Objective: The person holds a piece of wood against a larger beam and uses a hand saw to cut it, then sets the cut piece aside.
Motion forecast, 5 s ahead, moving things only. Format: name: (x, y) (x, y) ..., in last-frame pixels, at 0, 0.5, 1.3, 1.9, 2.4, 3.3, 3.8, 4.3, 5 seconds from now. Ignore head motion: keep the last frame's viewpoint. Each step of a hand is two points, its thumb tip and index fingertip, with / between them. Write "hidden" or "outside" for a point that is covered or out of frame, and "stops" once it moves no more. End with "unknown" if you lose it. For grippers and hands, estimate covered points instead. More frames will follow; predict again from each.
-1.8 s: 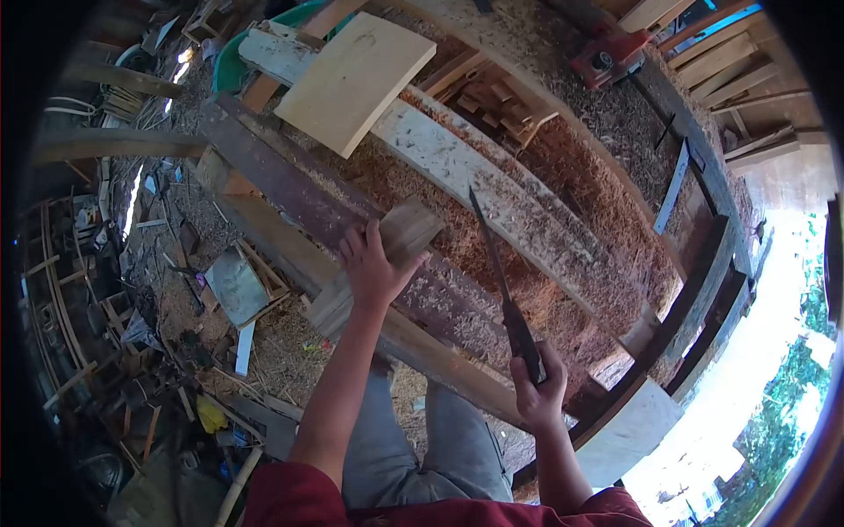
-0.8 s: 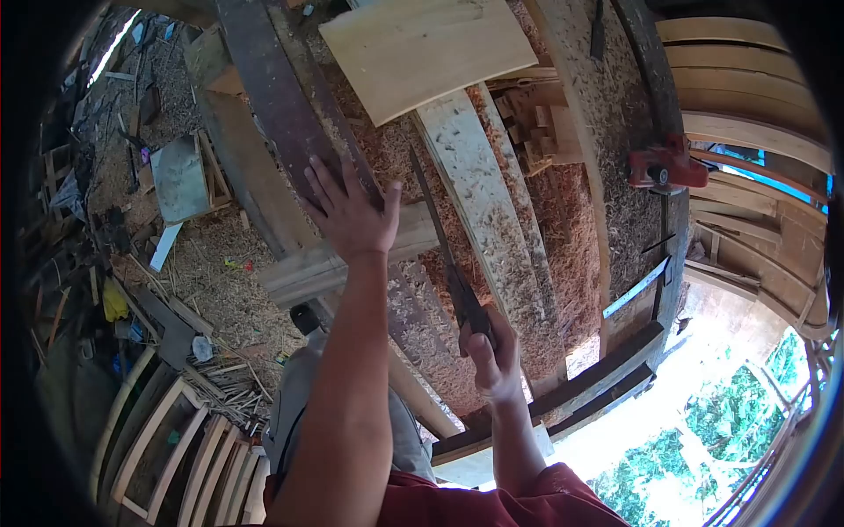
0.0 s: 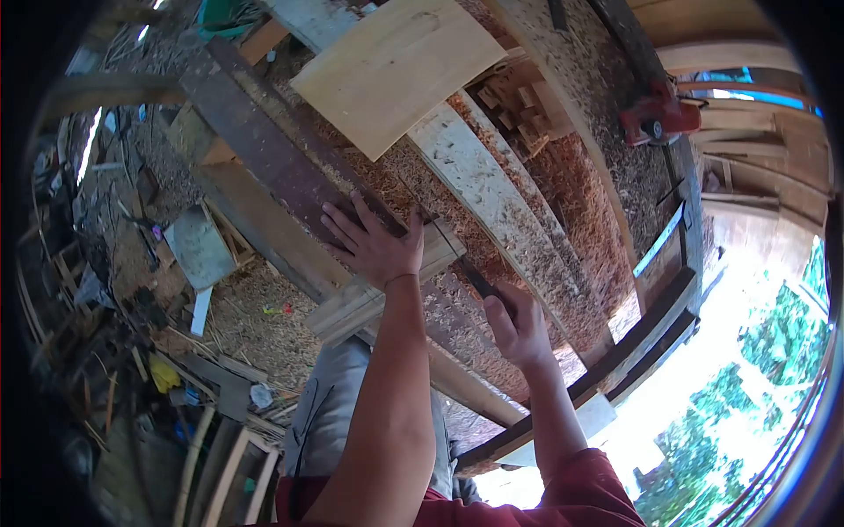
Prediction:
hand saw with black handle: (459, 257) (454, 258) (442, 248) (446, 250) (454, 256) (457, 258) stops
right hand: (488, 297)/(495, 310) (484, 296)/(490, 312) (463, 278)/(479, 292) (472, 281)/(479, 294) (470, 297)/(483, 297) (480, 293)/(491, 303) (480, 294)/(483, 270) (484, 296)/(479, 269) (489, 304)/(483, 279)

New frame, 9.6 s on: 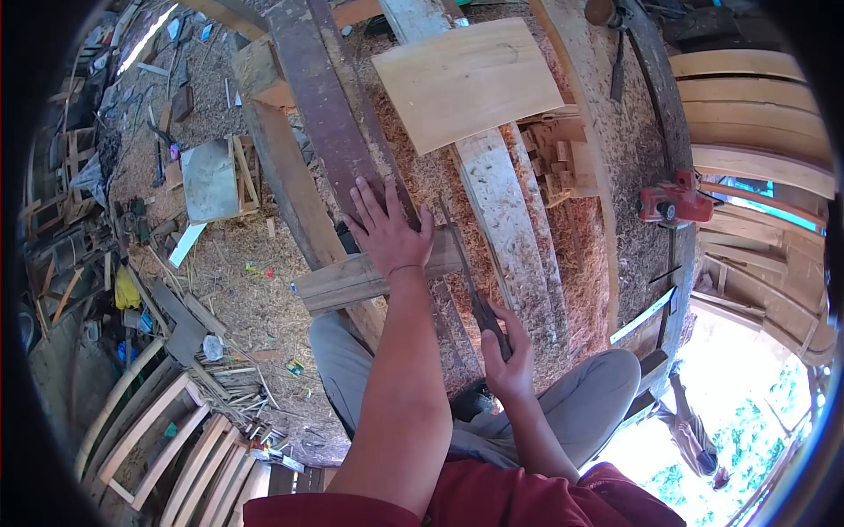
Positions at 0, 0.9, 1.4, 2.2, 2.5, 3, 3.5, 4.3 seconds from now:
hand saw with black handle: (471, 283) (468, 279) (471, 277) (462, 272) (474, 288) (460, 245) (465, 265) (472, 282)
right hand: (485, 332)/(488, 307) (476, 327)/(486, 298) (480, 333)/(490, 307) (469, 315)/(461, 299) (479, 330)/(471, 319) (475, 294)/(470, 269) (475, 306)/(473, 278) (480, 327)/(483, 297)

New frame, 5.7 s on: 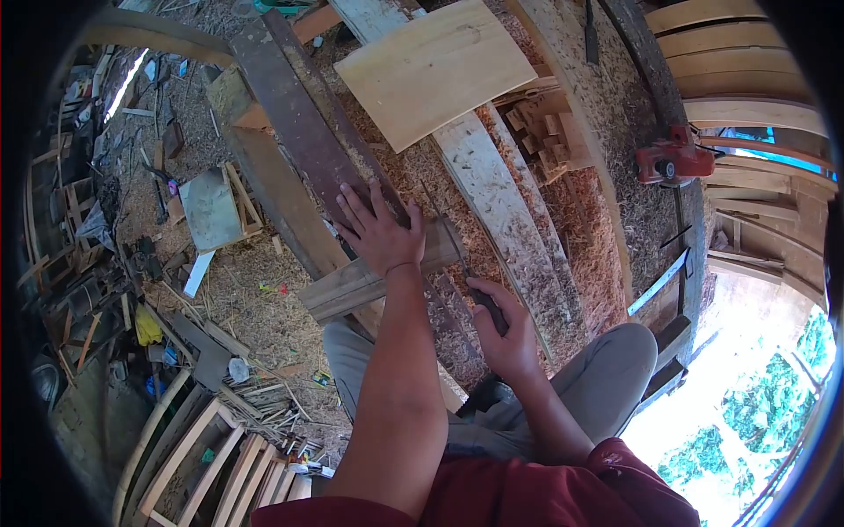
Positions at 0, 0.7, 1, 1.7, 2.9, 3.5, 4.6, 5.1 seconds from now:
right hand: (477, 307)/(473, 282) (482, 323)/(479, 295) (482, 323)/(473, 294) (471, 303)/(470, 275) (475, 308)/(475, 283) (478, 305)/(477, 277) (475, 308)/(468, 281) (470, 301)/(464, 273)

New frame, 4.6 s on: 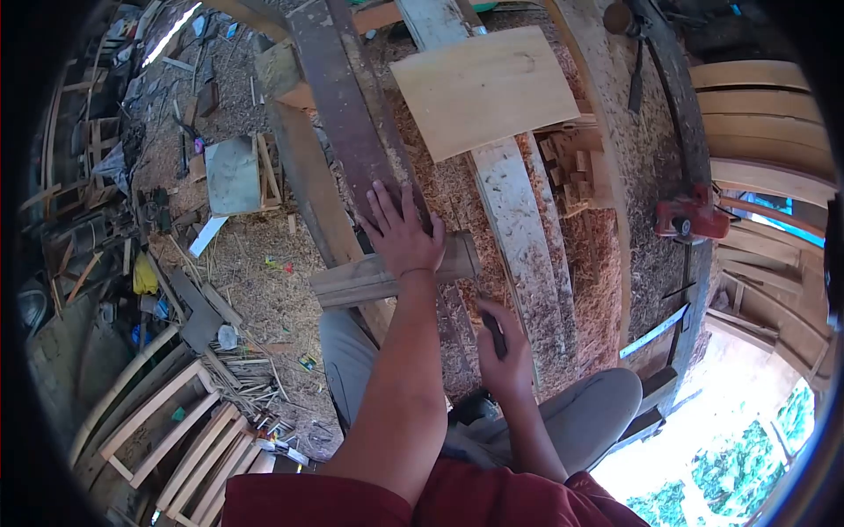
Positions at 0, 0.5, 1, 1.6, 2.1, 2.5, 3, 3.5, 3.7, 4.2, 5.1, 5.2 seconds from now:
hand saw with black handle: (480, 290) (476, 280) (474, 275) (470, 264) (478, 282) (485, 296) (479, 279) (475, 270) (482, 292) (475, 271) (478, 281) (483, 286)
right hand: (483, 325)/(481, 298) (479, 317)/(479, 290) (481, 312)/(480, 289) (480, 304)/(473, 283) (483, 324)/(485, 295) (485, 334)/(489, 307) (479, 324)/(486, 295) (474, 310)/(478, 282) (483, 335)/(488, 308) (478, 309)/(480, 282) (477, 319)/(481, 293) (483, 326)/(487, 298)

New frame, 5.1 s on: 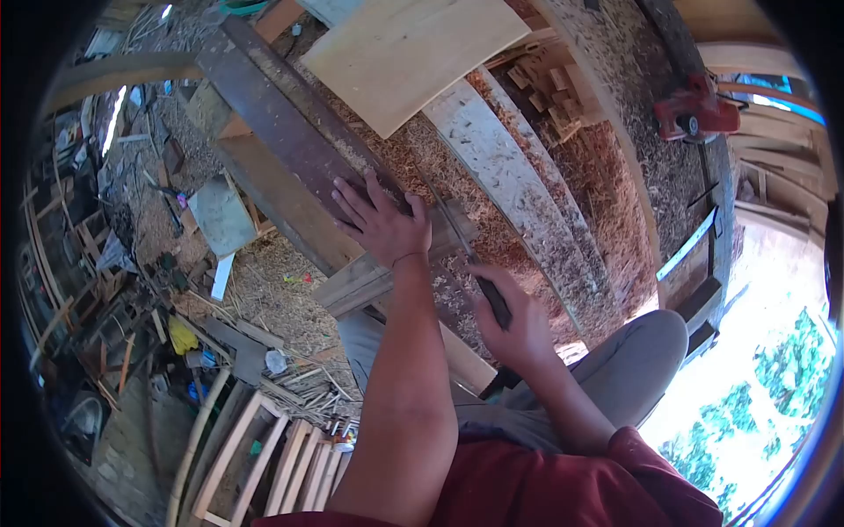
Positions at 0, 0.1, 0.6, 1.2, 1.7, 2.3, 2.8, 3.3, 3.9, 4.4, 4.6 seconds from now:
hand saw with black handle: (468, 254) (474, 259) (455, 227) (473, 253) (456, 226) (476, 259) (457, 236) (474, 260) (457, 243) (460, 243) (457, 235)
right hand: (478, 297)/(475, 267) (485, 304)/(482, 272) (467, 270)/(457, 253) (488, 304)/(491, 266) (475, 274)/(480, 236) (491, 307)/(494, 266) (473, 282)/(475, 240) (492, 313)/(498, 269) (469, 288)/(475, 247) (476, 287)/(464, 269) (472, 283)/(462, 270)

